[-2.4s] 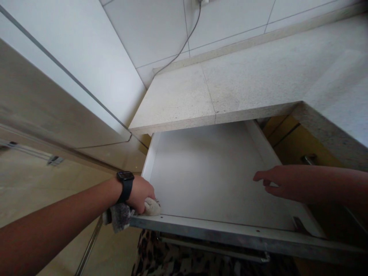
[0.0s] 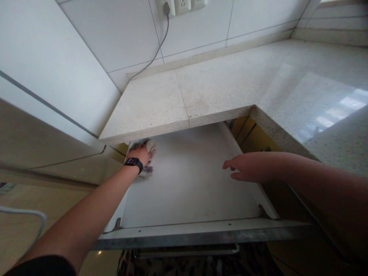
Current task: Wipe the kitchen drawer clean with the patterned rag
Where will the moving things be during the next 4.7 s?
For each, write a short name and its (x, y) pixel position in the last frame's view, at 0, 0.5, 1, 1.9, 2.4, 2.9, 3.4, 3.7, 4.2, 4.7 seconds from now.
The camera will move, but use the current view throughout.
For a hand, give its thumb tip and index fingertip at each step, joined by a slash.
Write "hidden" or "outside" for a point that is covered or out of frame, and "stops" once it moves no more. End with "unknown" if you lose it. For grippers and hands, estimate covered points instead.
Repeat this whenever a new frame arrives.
brown and beige patterned rag: (146, 158) (165, 144) (215, 140) (219, 145) (218, 143) (208, 141) (215, 144) (214, 194) (170, 154) (188, 194)
left hand: (152, 151)/(148, 146) (164, 133)/(162, 132) (219, 131)/(214, 127) (223, 142)/(218, 138) (223, 142)/(217, 135) (213, 133)/(208, 126) (220, 146)/(219, 136) (219, 202)/(229, 182) (178, 153)/(175, 148) (193, 182)/(187, 170)
right hand: (234, 175)/(225, 169) (232, 177)/(223, 171) (233, 181)/(225, 175) (234, 182)/(225, 176) (235, 183)/(225, 176) (235, 182)/(226, 175) (229, 183)/(221, 176) (228, 172)/(221, 170) (228, 173)/(221, 168) (203, 181)/(197, 170)

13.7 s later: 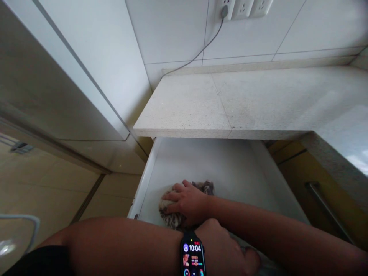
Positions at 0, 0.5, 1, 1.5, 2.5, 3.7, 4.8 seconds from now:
brown and beige patterned rag: (184, 209) (213, 182) (192, 200) (205, 185) (206, 184) (193, 198) (193, 197)
left hand: outside/(242, 262) outside/(242, 257) (249, 275)/(240, 259) (244, 272)/(244, 259) outside/(241, 258) (246, 269)/(238, 256) outside/(238, 258)
right hand: (182, 227)/(166, 212) (200, 177)/(192, 165) (182, 207)/(170, 193) (193, 181)/(185, 167) (193, 180)/(185, 167) (183, 206)/(172, 192) (184, 206)/(172, 190)

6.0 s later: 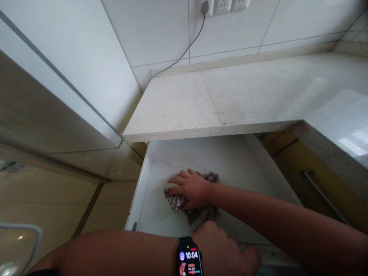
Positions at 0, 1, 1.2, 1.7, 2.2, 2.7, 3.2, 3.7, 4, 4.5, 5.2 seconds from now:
brown and beige patterned rag: (192, 199) (192, 200) (191, 199) (191, 199) (191, 200) (191, 200) (191, 200) (198, 190) (209, 175) (185, 205) (187, 202)
left hand: outside/(242, 258) outside/(241, 259) outside/(241, 259) (251, 275)/(241, 258) outside/(241, 260) outside/(241, 263) outside/(241, 263) outside/(241, 263) (247, 275)/(240, 261) (247, 275)/(237, 263) (244, 269)/(236, 262)
right hand: (183, 209)/(170, 194) (182, 209)/(169, 194) (183, 209)/(170, 194) (183, 209)/(170, 194) (183, 209)/(169, 194) (182, 211)/(168, 195) (182, 210)/(168, 195) (188, 191)/(175, 178) (197, 172)/(189, 160) (179, 217)/(165, 200) (180, 215)/(166, 200)

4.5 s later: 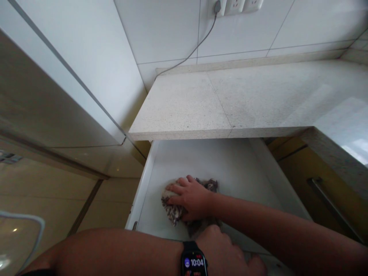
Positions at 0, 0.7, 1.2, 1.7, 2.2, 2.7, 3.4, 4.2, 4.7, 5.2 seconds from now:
brown and beige patterned rag: (189, 207) (191, 204) (191, 204) (192, 205) (192, 204) (192, 204) (192, 204) (211, 177) (202, 209) (247, 181)
left hand: outside/(244, 270) outside/(242, 268) outside/(242, 268) (250, 275)/(243, 267) (252, 275)/(244, 267) (250, 274)/(242, 267) outside/(243, 268) outside/(244, 267) outside/(247, 268) outside/(248, 269)
right hand: (183, 219)/(169, 201) (184, 217)/(170, 201) (185, 217)/(170, 201) (185, 217)/(170, 201) (185, 218)/(170, 201) (185, 217)/(170, 201) (185, 217)/(170, 201) (198, 173)/(191, 161) (196, 221)/(180, 208) (236, 171)/(231, 157)

